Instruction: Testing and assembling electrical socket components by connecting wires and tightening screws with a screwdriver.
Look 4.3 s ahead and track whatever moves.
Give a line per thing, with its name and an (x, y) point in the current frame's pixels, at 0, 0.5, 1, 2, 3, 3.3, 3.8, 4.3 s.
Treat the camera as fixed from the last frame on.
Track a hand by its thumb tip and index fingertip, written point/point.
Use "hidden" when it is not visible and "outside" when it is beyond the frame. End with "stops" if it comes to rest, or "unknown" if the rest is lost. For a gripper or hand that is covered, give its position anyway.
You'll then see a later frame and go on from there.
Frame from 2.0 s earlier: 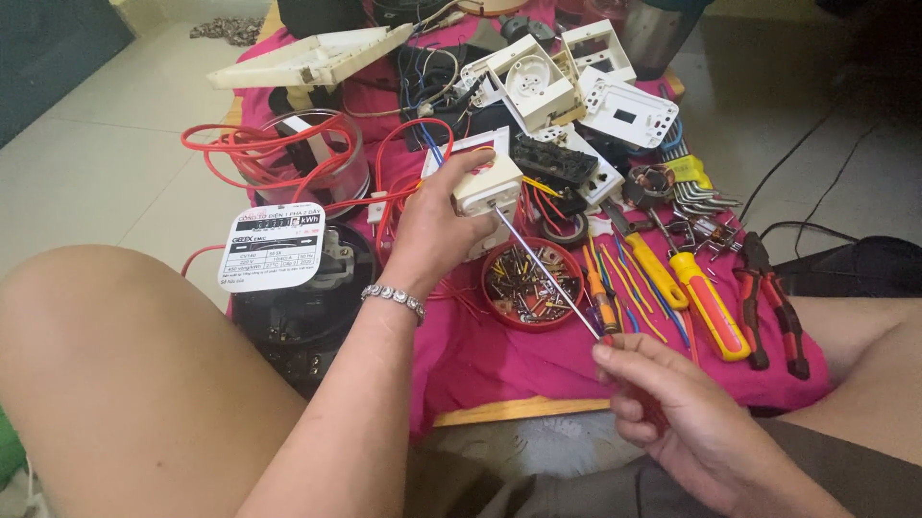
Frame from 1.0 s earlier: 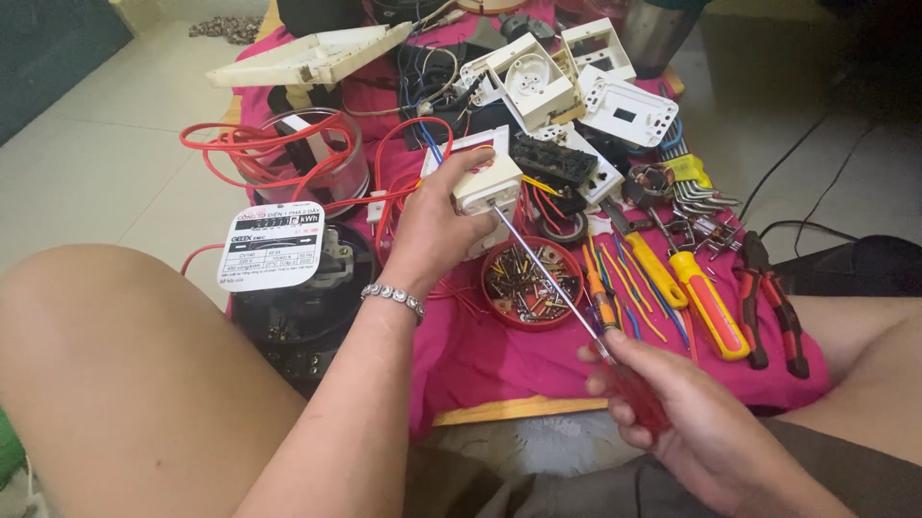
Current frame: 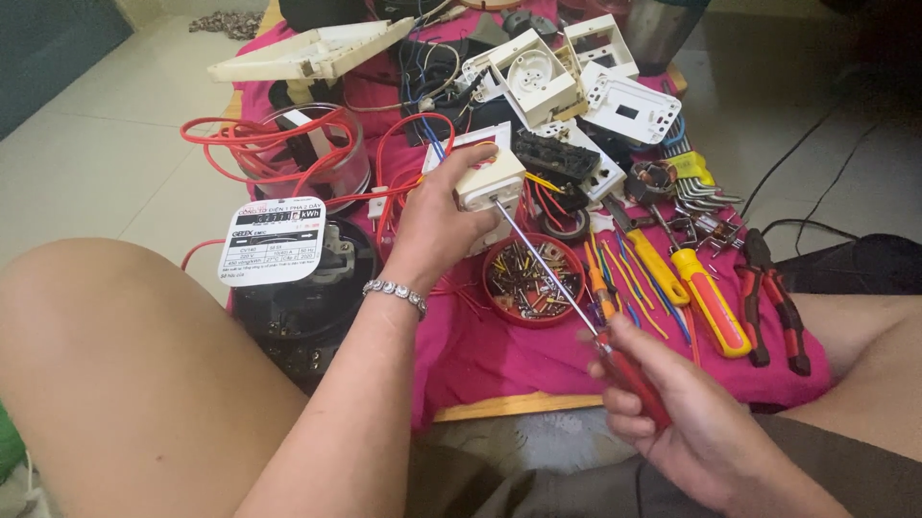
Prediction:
right hand: (626, 321)/(594, 340) (614, 341)/(601, 335) (613, 339)/(600, 340) (595, 332)/(586, 332) (592, 329)/(578, 307) (629, 299)/(608, 308) (622, 303)/(592, 312) (618, 303)/(582, 296)

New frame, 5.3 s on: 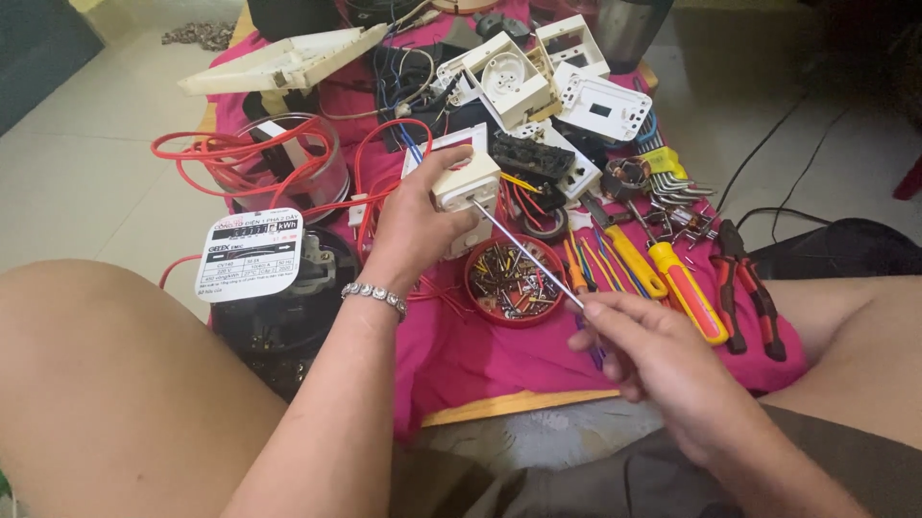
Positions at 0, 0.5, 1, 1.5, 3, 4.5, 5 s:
cream socket box with wires: (465, 189) (466, 188) (468, 188) (467, 188) (466, 187) (545, 190) (557, 203)
long red-handled screwdriver: (569, 295) (567, 299) (569, 299) (569, 299) (561, 297) (593, 262) (625, 220)
left hand: (465, 225)/(469, 151) (465, 225)/(470, 152) (467, 225)/(471, 151) (466, 218)/(466, 150) (467, 221)/(469, 150) (544, 236)/(529, 139) (518, 246)/(520, 133)
right hand: (597, 307)/(570, 308) (601, 300)/(562, 320) (606, 302)/(560, 318) (607, 301)/(576, 309) (581, 306)/(546, 277) (622, 195)/(544, 230) (605, 203)/(582, 200)

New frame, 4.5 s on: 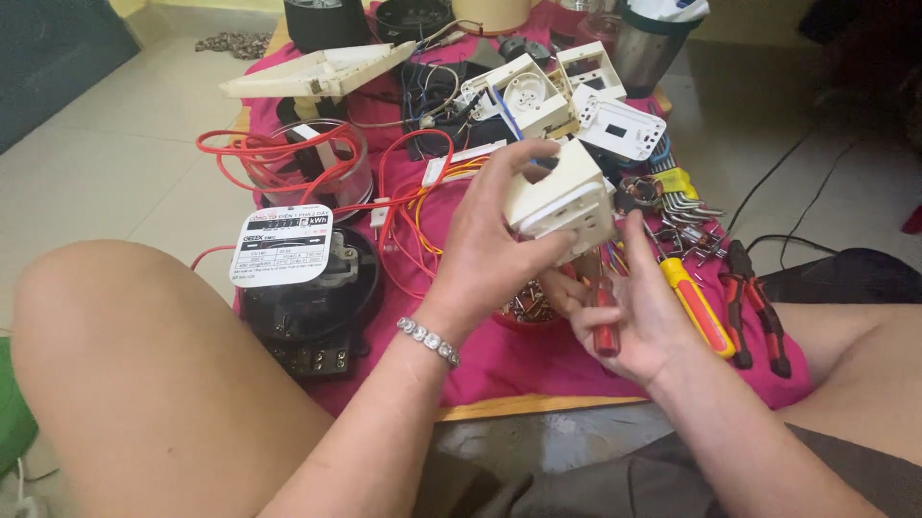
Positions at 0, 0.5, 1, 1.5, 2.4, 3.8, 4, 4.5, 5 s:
cream socket box with wires: (562, 201) (573, 214) (546, 206) (453, 191) (463, 203) (475, 206) (478, 206) (485, 200) (486, 198)
long red-handled screwdriver: (605, 273) (638, 235) (614, 221) (581, 277) (571, 308) (574, 304) (576, 306) (582, 306) (577, 314)
left hand: (560, 244)/(551, 153) (534, 254)/(542, 147) (528, 244)/(529, 173) (471, 213)/(423, 164) (469, 227)/(441, 179) (481, 240)/(456, 181) (481, 240)/(460, 180) (492, 233)/(471, 169) (489, 231)/(479, 166)
right hand: (636, 210)/(558, 241) (619, 217)/(596, 214) (559, 217)/(602, 183) (587, 329)/(577, 274) (581, 352)/(570, 300) (591, 338)/(572, 293) (600, 330)/(569, 302) (608, 326)/(586, 303) (609, 330)/(587, 338)

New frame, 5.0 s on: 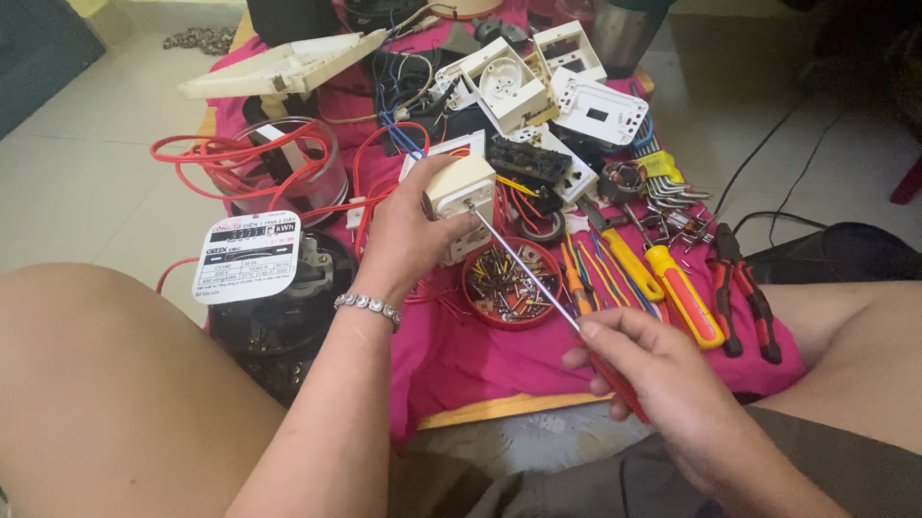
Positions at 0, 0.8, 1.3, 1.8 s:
right hand: (593, 328)/(571, 336) (576, 349)/(580, 340) stops

